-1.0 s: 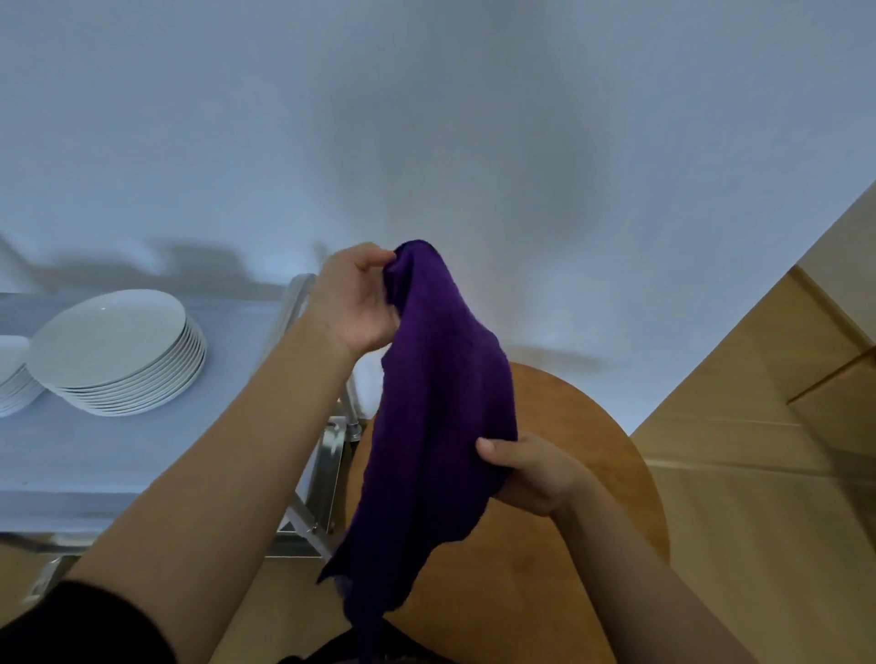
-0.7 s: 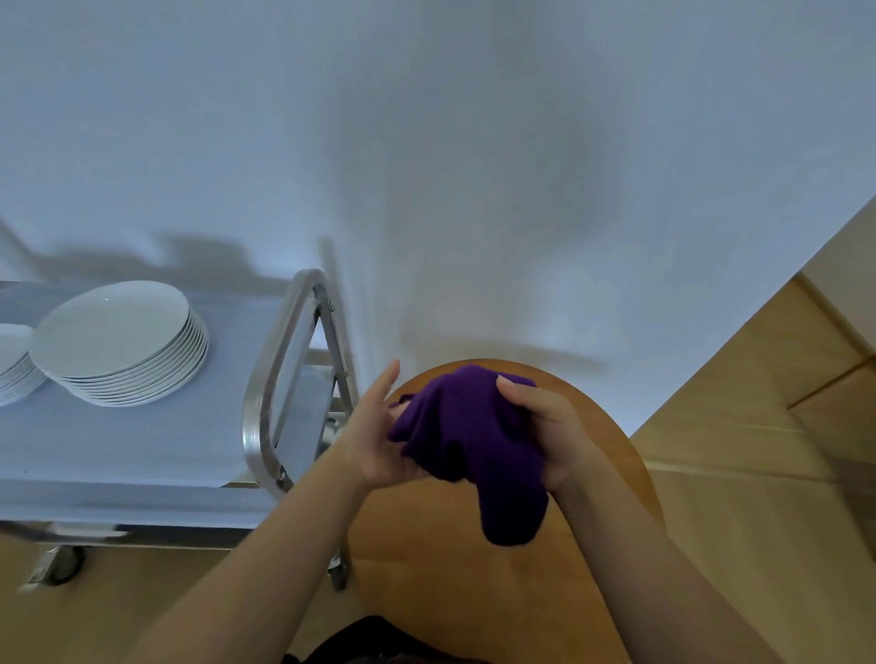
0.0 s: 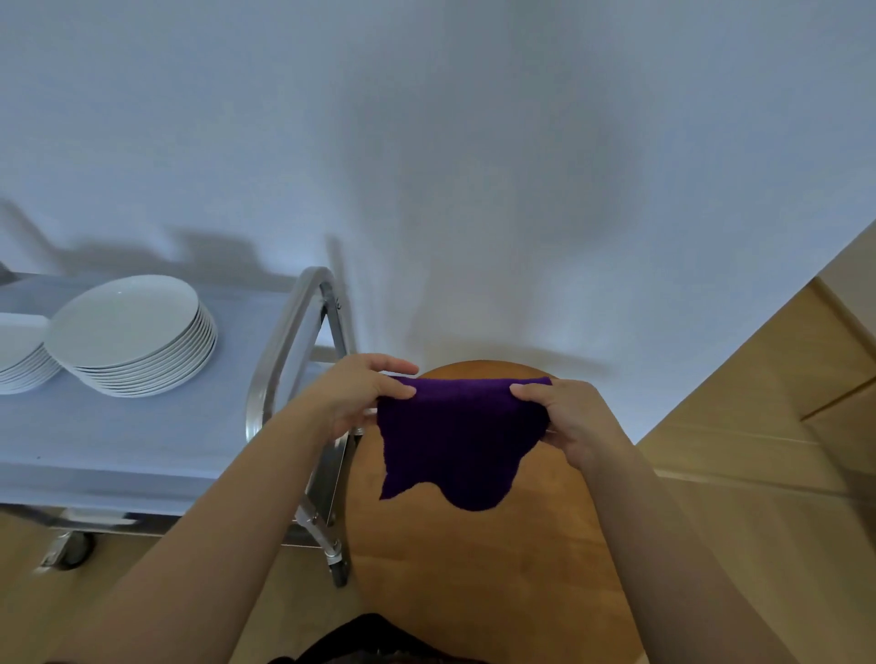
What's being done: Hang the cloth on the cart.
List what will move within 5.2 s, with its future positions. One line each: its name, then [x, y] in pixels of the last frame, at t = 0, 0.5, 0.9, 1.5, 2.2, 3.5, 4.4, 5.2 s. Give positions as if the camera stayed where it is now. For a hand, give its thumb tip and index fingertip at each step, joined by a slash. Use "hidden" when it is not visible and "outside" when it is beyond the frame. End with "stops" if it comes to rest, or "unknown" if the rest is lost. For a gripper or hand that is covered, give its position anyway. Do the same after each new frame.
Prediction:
purple cloth: [463, 433] [447, 404] [396, 389] [248, 335] [292, 347] [294, 301] [295, 333] [295, 333]
stack of round white plates: [130, 333] [130, 333] [130, 333] [130, 333] [130, 333] [130, 333] [130, 333] [150, 332]
left hand: [412, 395]/[422, 371] [404, 369]/[401, 365] [379, 383]/[381, 360] [224, 248]/[236, 274] [249, 300]/[261, 308] [195, 375]/[199, 376] [63, 342]/[54, 346] [101, 350]/[110, 338]
right hand: [508, 386]/[515, 387] [506, 356]/[500, 355] [396, 318]/[390, 315] [233, 323]/[246, 325] [316, 298]/[325, 292] [241, 333]/[259, 302] [153, 342]/[201, 337] [154, 364]/[184, 367]

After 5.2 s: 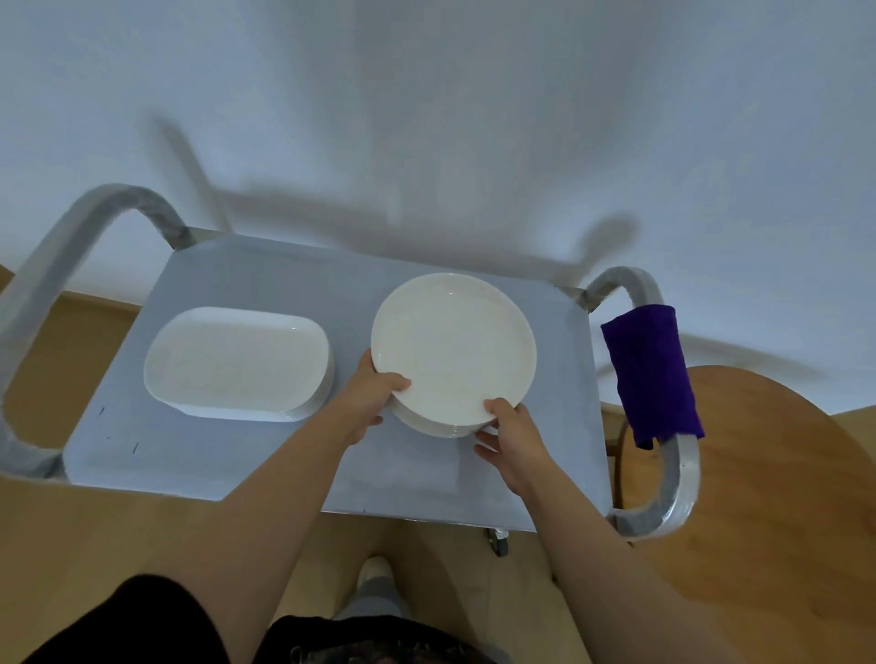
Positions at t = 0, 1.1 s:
left hand: [406, 378]/[386, 351] [215, 379]/[203, 384]
right hand: [484, 403]/[491, 397] [313, 377]/[314, 382]

